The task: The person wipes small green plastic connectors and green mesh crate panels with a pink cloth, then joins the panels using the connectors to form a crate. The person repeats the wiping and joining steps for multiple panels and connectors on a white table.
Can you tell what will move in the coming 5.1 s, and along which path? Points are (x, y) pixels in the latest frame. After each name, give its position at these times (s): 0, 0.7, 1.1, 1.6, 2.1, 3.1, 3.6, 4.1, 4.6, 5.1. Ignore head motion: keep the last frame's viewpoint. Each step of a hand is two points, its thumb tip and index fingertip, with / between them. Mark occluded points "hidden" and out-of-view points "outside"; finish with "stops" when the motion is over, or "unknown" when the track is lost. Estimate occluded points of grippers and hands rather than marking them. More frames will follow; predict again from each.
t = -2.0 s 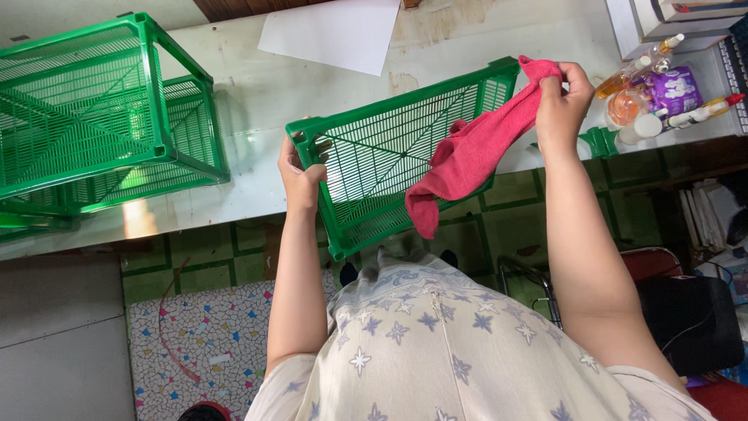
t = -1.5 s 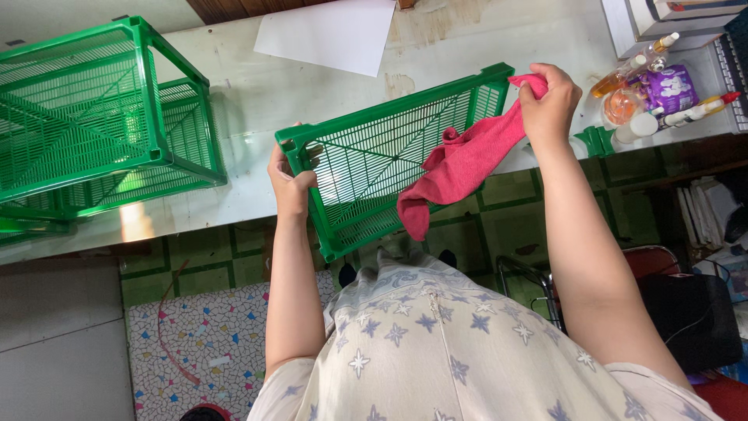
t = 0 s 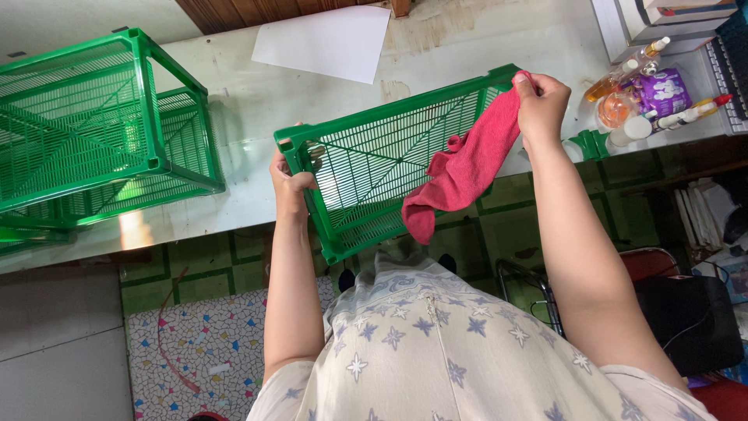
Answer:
green mesh tray: (395, 163) (389, 129) (401, 136) (404, 118) (384, 133) (460, 107) (449, 102) (380, 98) (417, 117) (408, 125)
pink cloth: (467, 166) (449, 132) (452, 160) (388, 205) (477, 142) (439, 167) (420, 203) (473, 171) (408, 155) (444, 131)
left hand: (309, 179)/(302, 128) (313, 163)/(297, 132) (318, 164)/(306, 134) (316, 162)/(302, 137) (298, 163)/(287, 138) (391, 189)/(369, 133) (358, 156)/(369, 155) (329, 155)/(320, 147) (334, 155)/(362, 157) (317, 157)/(347, 165)
right hand: (517, 75)/(515, 77) (404, 183)/(401, 161) (433, 185)/(450, 129) (407, 224)/(374, 215) (494, 150)/(484, 124) (454, 135)/(450, 134) (428, 166)/(428, 163) (480, 151)/(477, 131) (388, 212)/(384, 169) (435, 155)/(471, 109)

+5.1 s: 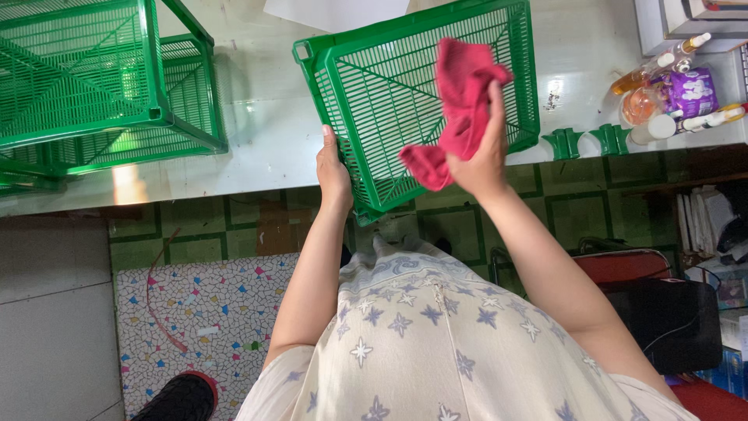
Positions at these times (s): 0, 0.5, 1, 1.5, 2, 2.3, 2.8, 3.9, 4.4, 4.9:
green mesh tray: (423, 103) (429, 107) (463, 122) (425, 121) (490, 62) (528, 42) (553, 41) (560, 39) (567, 15) (567, 15)
pink cloth: (462, 111) (477, 95) (417, 135) (492, 90) (586, 132) (629, 149) (658, 163) (657, 138) (629, 108) (447, 120)
left hand: (324, 128)/(355, 140) (317, 130)/(346, 136) (358, 133)/(378, 151) (343, 141)/(349, 148) (446, 153)/(452, 130) (484, 126)/(496, 111) (510, 97)/(523, 88) (516, 103)/(535, 69) (487, 119)/(493, 75) (365, 145)/(346, 105)
right hand: (448, 137)/(493, 89) (458, 111)/(487, 84) (391, 177)/(419, 153) (491, 92)/(513, 72) (591, 137)/(599, 129) (624, 176)/(631, 168) (633, 203)/(640, 194) (617, 185)/(621, 178) (578, 155)/(588, 145) (451, 131)/(473, 124)

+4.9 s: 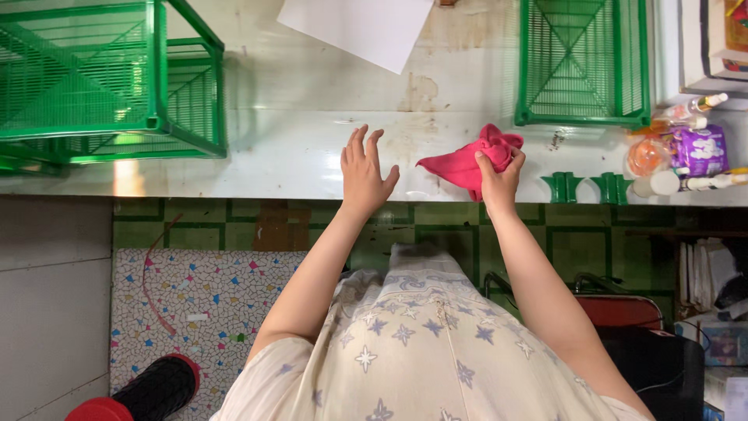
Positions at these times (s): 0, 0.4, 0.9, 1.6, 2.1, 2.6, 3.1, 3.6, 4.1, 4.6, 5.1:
pink cloth: (473, 161) (452, 156) (430, 157) stops
green mesh tray: (72, 68) (72, 68) (114, 78) (140, 96) (200, 102) (275, 94) (270, 98) (250, 109) (267, 106) (286, 92) (303, 98)
green mesh tray with corner posts: (158, 103) (158, 103) (198, 115) (243, 125) (364, 104) (442, 84) (431, 80) (395, 91) (390, 95) (401, 92) (401, 98)
left hand: (395, 167)/(379, 131) (317, 126)/(292, 93) (273, 122)/(229, 83) (271, 132)/(265, 103) (291, 130)/(285, 103) (296, 114)/(289, 103) (290, 148)/(239, 96) (283, 166)/(266, 142) (298, 178)/(283, 158) (318, 185)/(289, 163) (300, 99)/(280, 66)
right hand: (481, 154)/(504, 146) (449, 156)/(475, 134) (408, 155)/(423, 125) (363, 166)/(371, 133) (314, 188)/(323, 149) (321, 169)/(362, 148) (315, 172)/(355, 153) (269, 178)/(293, 153) (298, 178)/(329, 151) (315, 184)/(361, 164) (374, 121)/(395, 89)

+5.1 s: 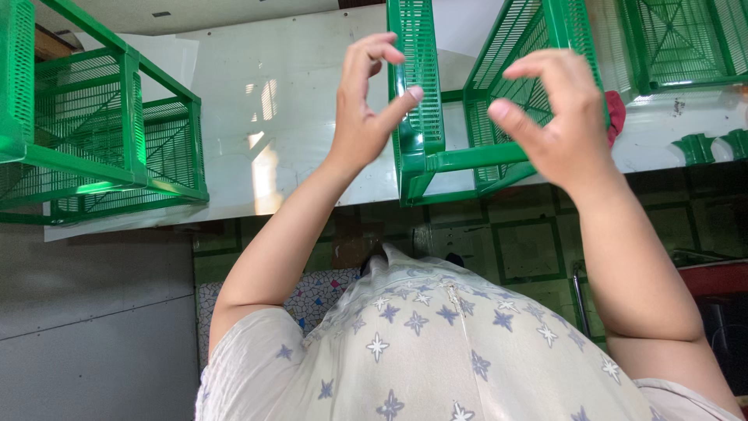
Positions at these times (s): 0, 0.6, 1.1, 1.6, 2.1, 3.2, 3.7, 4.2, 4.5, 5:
green mesh tray: (415, 94) (406, 89) (387, 75) (392, 73) (390, 81) (392, 86) (387, 88) (388, 87) (388, 95) (385, 97)
green mesh tray with corner posts: (526, 88) (521, 89) (503, 62) (500, 63) (486, 73) (485, 75) (480, 76) (486, 77) (483, 81) (481, 86)
left hand: (414, 94)/(394, 64) (405, 73)/(410, 51) (401, 104)/(390, 42) (393, 141)/(383, 110) (392, 166)/(382, 150) (407, 164)/(401, 129) (402, 154)/(397, 136) (408, 176)/(388, 147) (387, 102)/(372, 83) (384, 81)/(383, 72)
right hand: (496, 112)/(516, 81) (558, 58)/(568, 13) (540, 72)/(561, 25) (491, 126)/(508, 116) (480, 150)/(492, 145) (423, 156)/(432, 131) (401, 160)/(421, 140) (408, 168)/(430, 141) (473, 86)/(486, 65) (490, 70)/(501, 57)

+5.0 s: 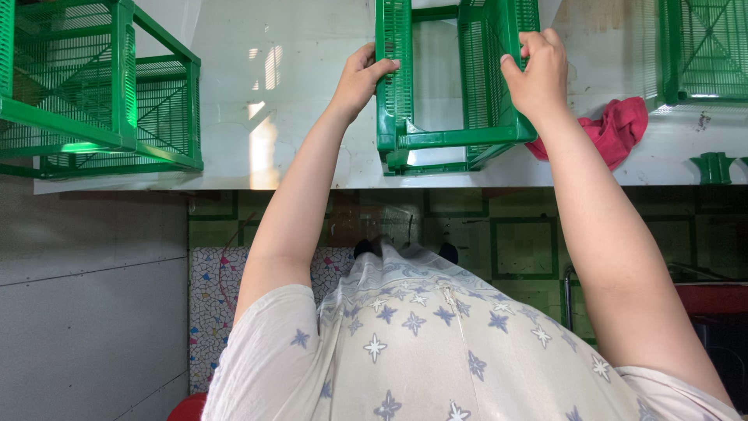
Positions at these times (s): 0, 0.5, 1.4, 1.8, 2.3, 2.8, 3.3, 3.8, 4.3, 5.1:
green mesh tray: (394, 80) (386, 85) (399, 73) (400, 67) (401, 69) (397, 65) (390, 62) (398, 67) (396, 60) (407, 61)
green mesh tray with corner posts: (496, 75) (497, 74) (520, 65) (523, 59) (523, 60) (524, 60) (528, 52) (513, 57) (518, 53) (528, 59)
left hand: (394, 62)/(394, 53) (384, 97)/(381, 74) (386, 140)/(381, 117) (387, 156)/(382, 142) (399, 156)/(355, 102) (414, 114)/(408, 64) (416, 106)/(405, 59) (392, 13)/outside (396, 37)/outside (404, 127)/(391, 97)
right hand: (506, 58)/(519, 46) (506, 89)/(521, 66) (491, 132)/(506, 128) (483, 149)/(492, 149) (468, 170)/(486, 163) (410, 104)/(432, 71) (406, 107)/(454, 84) (538, 16)/outside (567, 21)/(579, 14) (511, 120)/(532, 115)

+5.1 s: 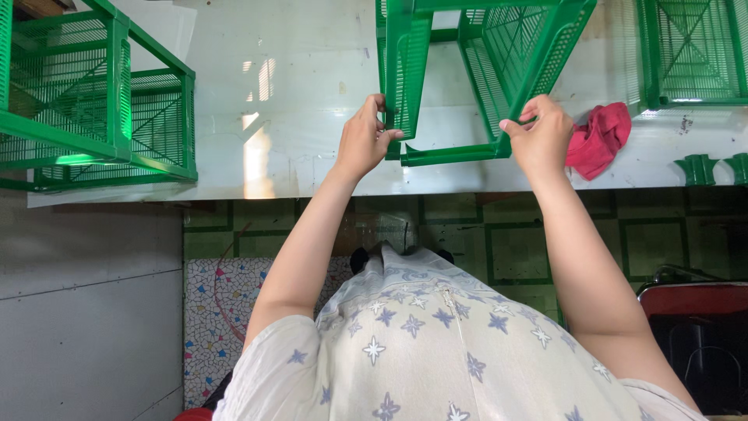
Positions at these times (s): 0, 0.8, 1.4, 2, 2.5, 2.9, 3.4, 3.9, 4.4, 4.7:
green mesh tray: (401, 68) (397, 81) (396, 78) (394, 79) (374, 81) (377, 77) (373, 81) (431, 83) (484, 117) (512, 130)
green mesh tray with corner posts: (518, 64) (500, 76) (496, 78) (501, 78) (504, 77) (509, 76) (555, 91) stops
left hand: (399, 132)/(386, 103) (393, 171)/(384, 157) (414, 167)/(402, 111) (400, 162)/(422, 127) (386, 139)/(330, 82) (393, 148)/(377, 87) (410, 181)/(423, 115) (458, 229)/(470, 143) (405, 147)/(387, 103) (438, 149)/(429, 120)
right hand: (504, 123)/(524, 118) (475, 167)/(485, 171) (432, 173)/(437, 146) (412, 162)/(442, 143) (414, 157)/(442, 140) (429, 140)/(443, 106) (452, 110)/(455, 80) (518, 129)/(509, 90) (582, 200)/(567, 154) (621, 191)/(593, 176)

